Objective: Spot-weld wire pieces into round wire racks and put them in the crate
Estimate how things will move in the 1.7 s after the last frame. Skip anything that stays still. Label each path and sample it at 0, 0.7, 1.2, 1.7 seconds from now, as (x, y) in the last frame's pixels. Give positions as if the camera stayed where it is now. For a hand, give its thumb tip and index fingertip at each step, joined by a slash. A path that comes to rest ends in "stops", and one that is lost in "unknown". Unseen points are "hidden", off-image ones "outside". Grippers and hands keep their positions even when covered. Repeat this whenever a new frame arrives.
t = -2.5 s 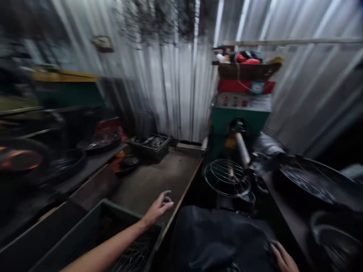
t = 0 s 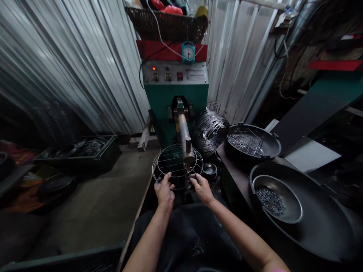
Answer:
left hand: (171, 172)/(163, 178) (171, 171)/(163, 180) (158, 167)/(157, 172) (162, 172)/(157, 175)
right hand: (190, 179)/(188, 178) (201, 175)/(198, 172) (214, 218)/(210, 211) (206, 191)/(204, 190)

